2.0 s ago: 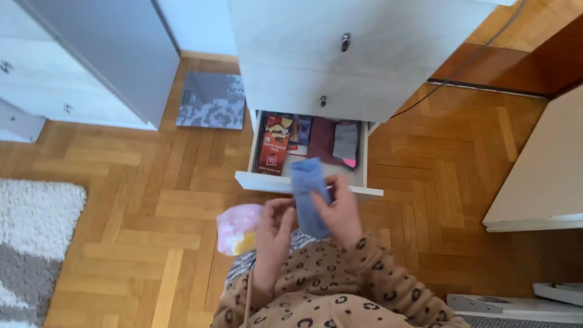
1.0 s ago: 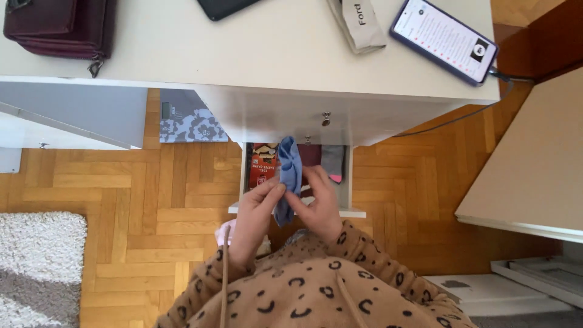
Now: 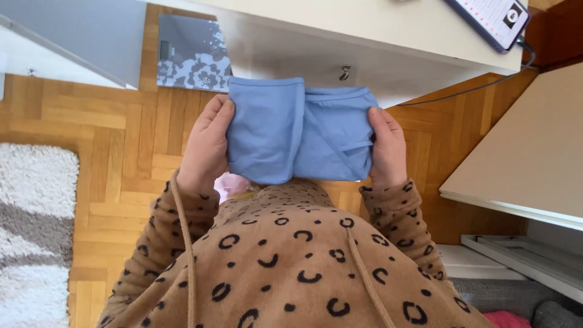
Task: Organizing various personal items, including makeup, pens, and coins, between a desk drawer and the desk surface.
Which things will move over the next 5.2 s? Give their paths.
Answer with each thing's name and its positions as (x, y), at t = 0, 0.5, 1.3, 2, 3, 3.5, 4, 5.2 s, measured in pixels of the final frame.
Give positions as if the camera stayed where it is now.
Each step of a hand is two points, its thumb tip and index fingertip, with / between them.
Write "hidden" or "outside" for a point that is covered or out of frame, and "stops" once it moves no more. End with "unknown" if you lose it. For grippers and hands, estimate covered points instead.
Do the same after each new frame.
blue folded cloth: (299, 132) (296, 140) (280, 144) (272, 139) (313, 117) (306, 116) (311, 115) (311, 115)
plastic bag with pink cloths: (231, 186) (231, 186) (231, 186) (231, 186) (231, 186) (231, 186) (231, 186) (182, 204)
yellow and green sponge: (242, 199) (242, 199) (242, 199) (242, 199) (242, 199) (242, 199) (242, 199) (213, 200)
left hand: (229, 101)/(238, 107) (220, 115)/(232, 119) (237, 119)/(244, 123) (264, 135)/(276, 143) (277, 178)/(276, 178) (273, 182)/(272, 181) (256, 221)/(253, 226) (187, 217)/(189, 217)
right hand: (372, 109)/(365, 116) (373, 113)/(366, 110) (315, 131)/(323, 101) (272, 146)/(277, 134) (319, 99)/(319, 100) (323, 101)/(331, 98) (286, 162)/(283, 160) (183, 202)/(173, 207)

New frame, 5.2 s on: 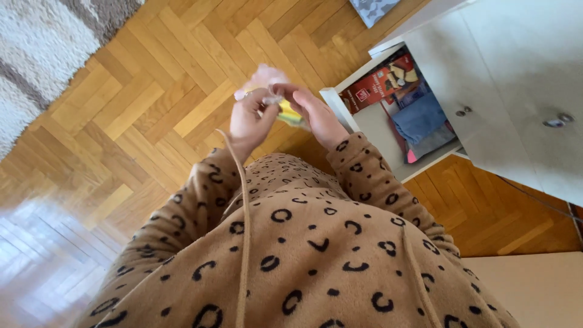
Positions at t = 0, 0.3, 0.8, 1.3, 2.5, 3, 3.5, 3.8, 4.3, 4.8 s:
plastic bag with pink cloths: (271, 89) (289, 82) (327, 117) (333, 110) (332, 128) (343, 138) (370, 127) (385, 135) (397, 116) (392, 121)
yellow and green sponge: (289, 111) (302, 93) (311, 127) (313, 131) (329, 109) (353, 120) (341, 84) (360, 91) (367, 106) hidden
left hand: (279, 107)/(279, 109) (291, 94)/(297, 96) (340, 139)/(359, 102) (329, 143)/(362, 104) (343, 131)/(363, 102) (367, 139)/(387, 120) (357, 107)/(355, 76) (382, 113)/(378, 79) (393, 128)/(386, 95) (407, 115)/(388, 91)
right hand: (294, 92)/(275, 87) (324, 111)/(332, 104) (323, 137)/(334, 121) (336, 148)/(340, 130) (351, 138)/(352, 148) (357, 158)/(358, 166) (411, 166)/(410, 158) (431, 159)/(438, 165) (393, 156)/(407, 145) (414, 158)/(427, 138)

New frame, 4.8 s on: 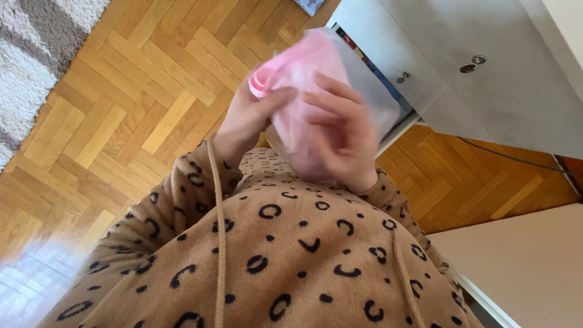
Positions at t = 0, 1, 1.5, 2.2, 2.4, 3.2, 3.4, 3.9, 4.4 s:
plastic bag with pink cloths: (314, 96) (313, 92) (321, 63) (367, 98) (360, 97) (343, 137) (351, 122) (346, 143) (355, 123)
left hand: (306, 84)/(291, 65) (291, 101)/(279, 93) (288, 87)/(272, 62) (326, 129)/(314, 89) (325, 139)/(308, 134) (302, 120)/(301, 124) (286, 86)/(295, 97) (297, 91)/(296, 96) (291, 125)/(284, 119)
right hand: (304, 122)/(306, 99) (264, 130)/(268, 125) (343, 130)/(334, 101) (375, 86)/(361, 87) (365, 93)/(354, 95) (335, 131)/(338, 119) (339, 117)/(355, 103) (318, 150)/(336, 118) (347, 133)/(358, 114)

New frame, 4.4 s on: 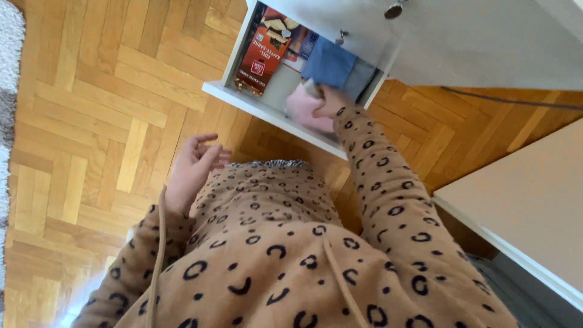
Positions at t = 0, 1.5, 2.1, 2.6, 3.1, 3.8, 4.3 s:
red chocolate bar package: (264, 52) (264, 52) (264, 52) (264, 52) (264, 52) (261, 60) (274, 115)
left hand: (219, 145)/(215, 136) (298, 104)/(301, 83) (263, 113)/(268, 99) (213, 144)/(216, 131) (161, 170)/(157, 154) (181, 151)/(179, 137) (269, 114)/(282, 103)
right hand: (309, 118)/(316, 91) (328, 126)/(331, 110) (331, 133)/(333, 121) (298, 159)/(298, 152) (273, 86)/(280, 81) (271, 71)/(280, 73) (283, 106)/(280, 105)

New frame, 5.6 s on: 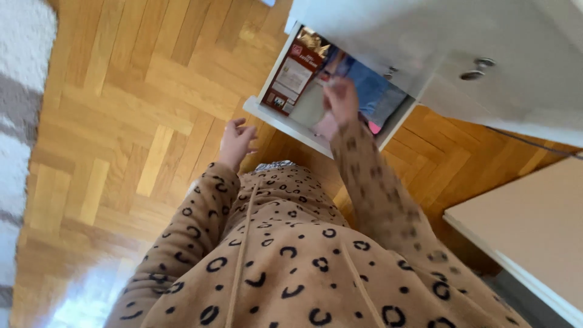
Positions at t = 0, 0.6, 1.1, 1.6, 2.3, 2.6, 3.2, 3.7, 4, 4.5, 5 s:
white desk drawer: (326, 96) (329, 105) (331, 102) (344, 84) (359, 74) stops
left hand: (253, 127)/(242, 121) (257, 101)/(248, 107) (258, 95)/(255, 103) (273, 27)/(267, 60) outside/(305, 14) outside/(287, 3) outside outside outside unknown
right hand: (321, 87)/(331, 82) (388, 171)/(367, 179) (389, 161)/(378, 166) (465, 135)/(406, 139) (482, 127)/(429, 111) (432, 120)/(431, 109) (475, 85)/(476, 77) (421, 125)/(460, 91) (358, 98)/(364, 87) outside outside

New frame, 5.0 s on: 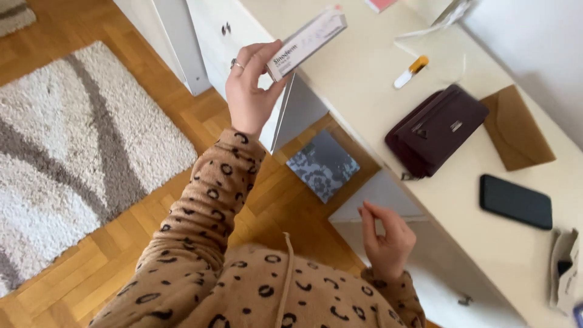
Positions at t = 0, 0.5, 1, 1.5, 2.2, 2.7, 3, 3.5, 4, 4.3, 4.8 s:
white Sinoderm ointment box: (306, 44) (303, 57) (232, 8) outside outside hidden hidden hidden hidden hidden hidden
beige Ford pouch: (565, 272) (565, 272) (565, 272) (565, 272) (565, 272) (565, 272) (565, 272) (569, 264) (563, 247) (578, 204) hidden
left hand: (286, 70)/(277, 41) (283, 86)/(272, 56) (226, 43)/(203, 20) outside outside (208, 60)/(201, 63) (266, 152)/(266, 147) (379, 168)/(380, 153) (447, 164)/(452, 134) (438, 168)/(445, 140) (434, 174)/(443, 143)
right hand: (362, 210)/(365, 206) (331, 203)/(330, 200) (331, 165)/(330, 152) (316, 107)/(327, 83) (318, 103)/(330, 76) (314, 110)/(331, 86) (334, 118)/(340, 106) (574, 281)/outside (564, 265)/(570, 275) outside (550, 128)/(546, 133)

